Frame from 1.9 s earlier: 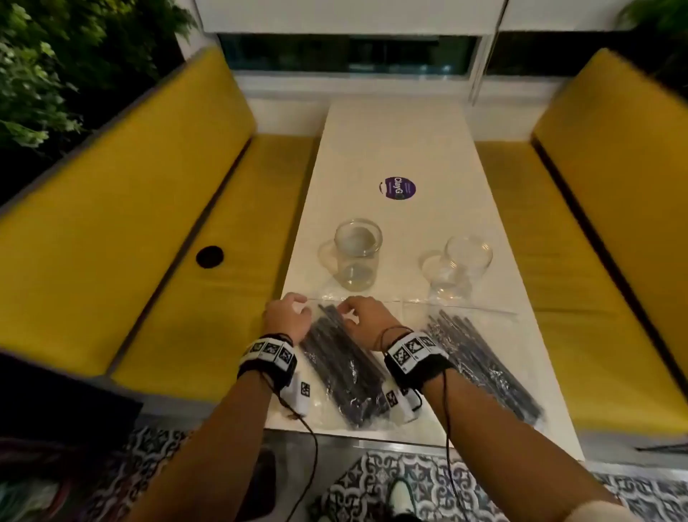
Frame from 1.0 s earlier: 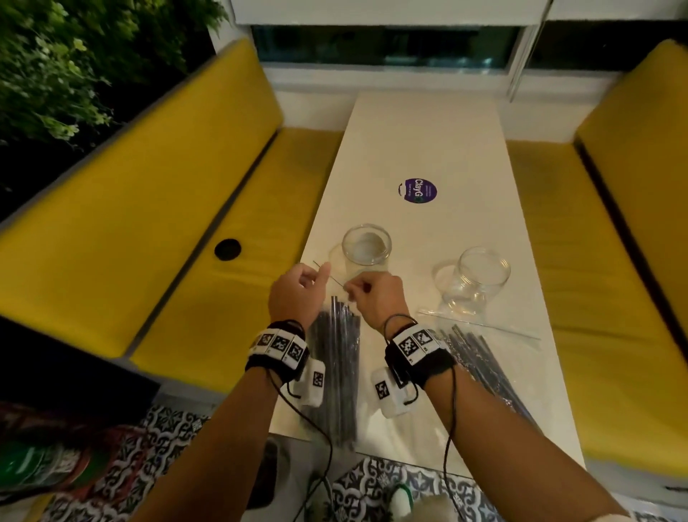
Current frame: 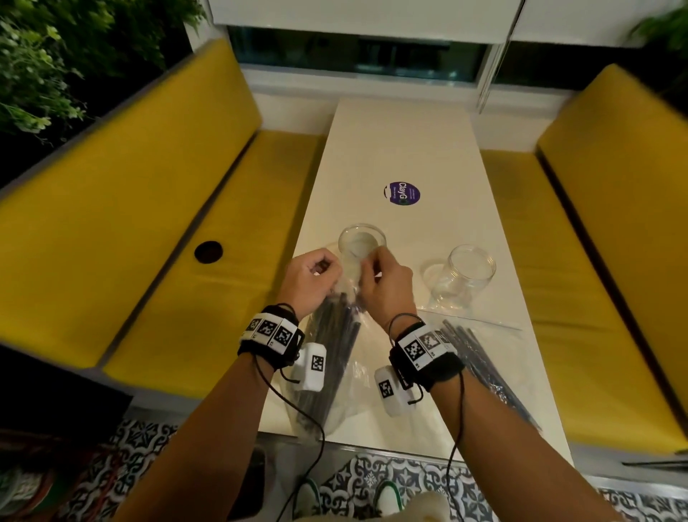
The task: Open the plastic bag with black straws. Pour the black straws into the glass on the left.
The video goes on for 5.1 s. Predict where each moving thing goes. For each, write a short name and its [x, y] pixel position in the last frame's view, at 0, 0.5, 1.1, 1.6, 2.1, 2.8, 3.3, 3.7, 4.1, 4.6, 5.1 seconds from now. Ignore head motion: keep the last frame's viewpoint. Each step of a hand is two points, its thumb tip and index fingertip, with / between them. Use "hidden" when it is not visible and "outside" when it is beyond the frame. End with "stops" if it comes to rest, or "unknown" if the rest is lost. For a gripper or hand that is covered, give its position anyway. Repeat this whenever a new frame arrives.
clear zip plastic bag: [342, 355] [349, 355] [356, 340] [354, 331] [356, 323] [346, 317] [347, 325] [352, 333] [343, 331] [352, 334] [331, 346]
bunch of black straws: [329, 361] [336, 359] [344, 340] [342, 333] [355, 329] [352, 323] [349, 325] [355, 317] [341, 317] [349, 319] [328, 327]
left hand: [336, 267]/[340, 276] [347, 280]/[343, 294] [363, 277]/[349, 305] [333, 290]/[328, 300] [316, 287]/[319, 270] [306, 264]/[314, 290] [325, 264]/[325, 280] [332, 267]/[334, 266] [346, 281]/[330, 275] [350, 284]/[345, 275] [342, 301]/[347, 283]
right hand: [366, 260]/[367, 270] [354, 269]/[364, 276] [375, 261]/[375, 277] [373, 277]/[377, 290] [396, 288]/[383, 281] [339, 341]/[355, 282] [337, 343]/[351, 284] [349, 322]/[365, 284] [347, 314]/[352, 278] [358, 260]/[357, 279] [341, 271]/[337, 284]

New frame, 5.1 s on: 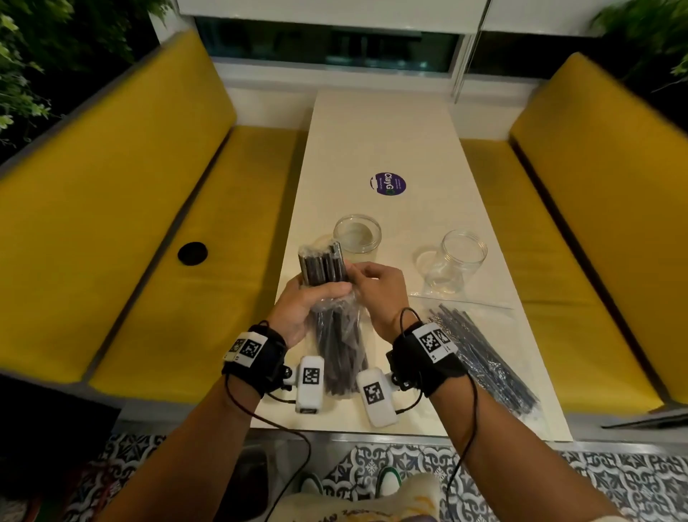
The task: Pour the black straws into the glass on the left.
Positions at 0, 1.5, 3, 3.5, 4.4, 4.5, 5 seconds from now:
clear zip plastic bag: [339, 336] [364, 252] [408, 202] [406, 194] [375, 201] [370, 197] [363, 196]
bunch of black straws: [334, 317] [340, 259] [403, 210] [401, 204] [373, 207] [369, 205] [360, 225]
left hand: [347, 290]/[349, 272] [316, 228]/[338, 229] [380, 254]/[343, 215] [377, 254]/[352, 217] [383, 253]/[349, 217] [384, 252]/[345, 217] [388, 253]/[341, 230]
right hand: [343, 261]/[340, 274] [384, 245]/[402, 229] [438, 175]/[446, 168] [437, 162]/[439, 154] [379, 157]/[387, 150] [375, 156]/[384, 146] [353, 208]/[377, 148]

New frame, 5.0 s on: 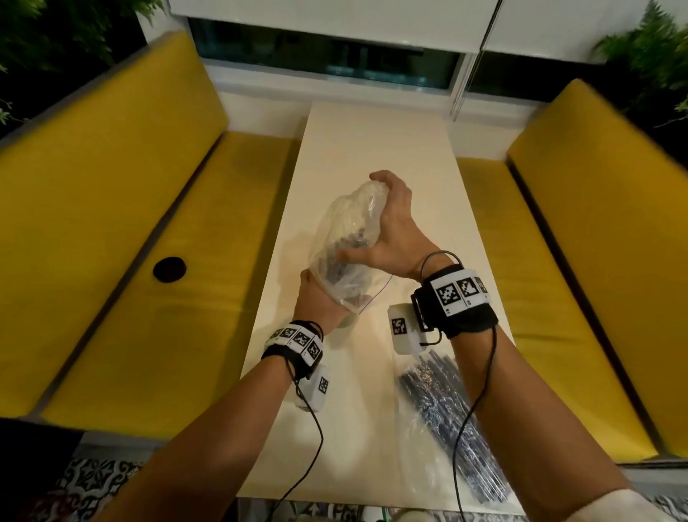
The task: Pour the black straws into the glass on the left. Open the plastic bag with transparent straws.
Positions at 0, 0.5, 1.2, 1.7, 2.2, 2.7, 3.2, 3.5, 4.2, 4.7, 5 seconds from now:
clear zip plastic bag: [348, 243] [358, 229] [310, 331] [313, 389] [334, 391] [318, 359] stops
clear zip plastic bag: [447, 424] [447, 424] [447, 424] [447, 424] [447, 424] [470, 419] [509, 424] [494, 443] [492, 450] [497, 456] [493, 449]
bunch of translucent wrapped straws: [453, 425] [453, 425] [453, 425] [453, 425] [453, 425] [466, 422] [490, 427] [477, 441] [477, 449] [480, 454] [477, 448]
left hand: [375, 297]/[326, 264] [364, 301]/[322, 270] [305, 295]/[315, 291] [316, 344]/[317, 339] [338, 377]/[337, 363] [421, 342]/[421, 342] [460, 324]/[439, 348] [445, 328]/[450, 342] [450, 328]/[456, 341] [456, 317]/[462, 324] [453, 314]/[457, 323]
right hand: [336, 255]/[368, 186] [379, 224]/[391, 181] [305, 319]/[310, 292] [329, 385]/[329, 367] [407, 371]/[391, 360] [447, 360]/[443, 342] [467, 342]/[465, 344] [459, 349]/[465, 343] [472, 330]/[468, 340] [469, 327]/[468, 337] [471, 325]/[468, 335]

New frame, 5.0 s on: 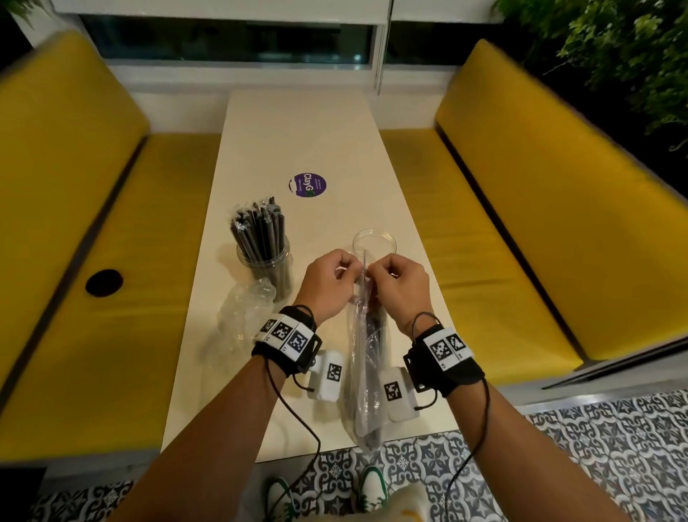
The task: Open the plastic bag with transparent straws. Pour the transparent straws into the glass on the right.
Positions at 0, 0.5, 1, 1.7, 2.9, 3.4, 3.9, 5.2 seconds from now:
clear zip plastic bag: [365, 361] [361, 353] [361, 354] [366, 332] [356, 324] [359, 334] [359, 334] [365, 324]
bunch of translucent wrapped straws: [367, 368] [359, 363] [358, 362] [366, 335] [359, 330] [361, 331] [361, 329] [358, 308]
left hand: [356, 263]/[360, 271] [359, 267]/[358, 271] [346, 267]/[345, 272] [340, 280]/[341, 281] [332, 268]/[336, 277] [335, 293]/[343, 272] [333, 291]/[345, 277] [374, 266]/[361, 270]
right hand: [370, 269]/[369, 279] [372, 258]/[370, 274] [377, 271]/[376, 276] [403, 283]/[397, 284] [357, 318]/[383, 264] [358, 310]/[385, 271] [381, 279]/[371, 283] [366, 274]/[353, 275]

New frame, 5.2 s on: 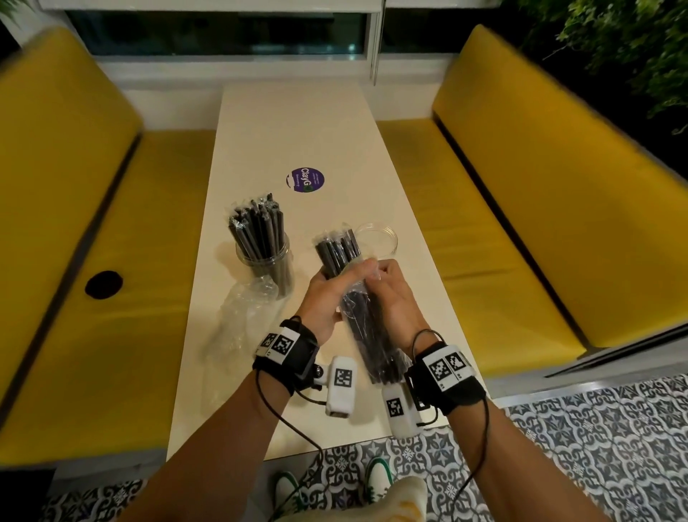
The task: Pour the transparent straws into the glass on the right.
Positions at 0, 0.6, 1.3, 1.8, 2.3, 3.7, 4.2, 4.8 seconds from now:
clear zip plastic bag: [368, 320] [362, 310] [383, 279] [411, 257] [423, 216] [382, 216] [384, 205] [423, 168]
bunch of translucent wrapped straws: [360, 305] [349, 296] [369, 276] [405, 257] [433, 208] [386, 206] [382, 210] [372, 222]
left hand: [376, 261]/[363, 266] [357, 249]/[356, 249] [340, 252]/[348, 259] [368, 238]/[389, 251] [395, 268]/[344, 229] [388, 270]/[352, 237] [389, 268]/[354, 238] [385, 266]/[340, 235]
right hand: [368, 270]/[355, 271] [372, 268]/[377, 261] [405, 272]/[438, 249] [453, 236]/[470, 230] [470, 189]/[479, 186] [379, 171]/[384, 156] [371, 223]/[395, 154] [442, 166]/[459, 126]

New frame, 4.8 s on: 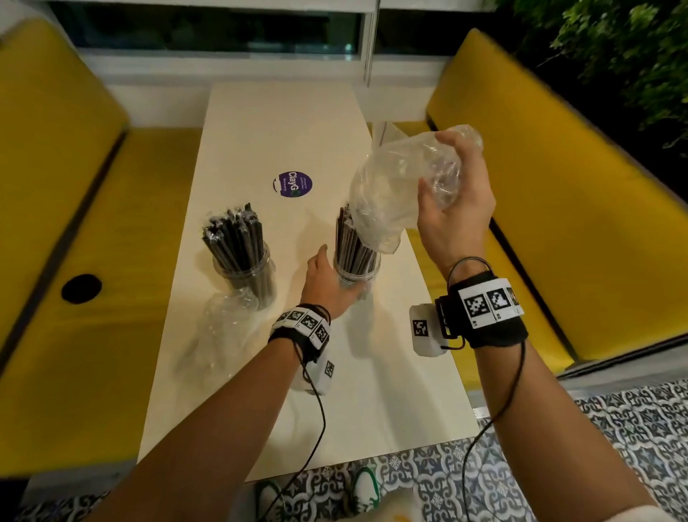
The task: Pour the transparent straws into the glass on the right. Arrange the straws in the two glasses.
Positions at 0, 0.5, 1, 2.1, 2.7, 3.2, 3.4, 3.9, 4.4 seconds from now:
clear zip plastic bag: [406, 183] [330, 280] [321, 380] [358, 373] stops
bunch of translucent wrapped straws: [356, 248] [356, 248] [356, 248] [361, 230] [347, 231] [347, 233] [348, 240] [342, 239] [353, 238]
left hand: [369, 280]/[324, 245] [293, 226]/[316, 228] [318, 340]/[307, 335] [376, 280]/[333, 238] [371, 283]/[346, 248] [371, 281]/[345, 249] [367, 281]/[343, 251] [365, 283]/[339, 252] [366, 282]/[337, 244]
right hand: [425, 182]/[443, 141] [346, 263]/[349, 237] [333, 351]/[331, 334] [344, 246]/[352, 230] [353, 224]/[370, 186] [351, 209]/[373, 190] [345, 223]/[347, 213] [316, 232]/[318, 198] [361, 195]/[360, 193]

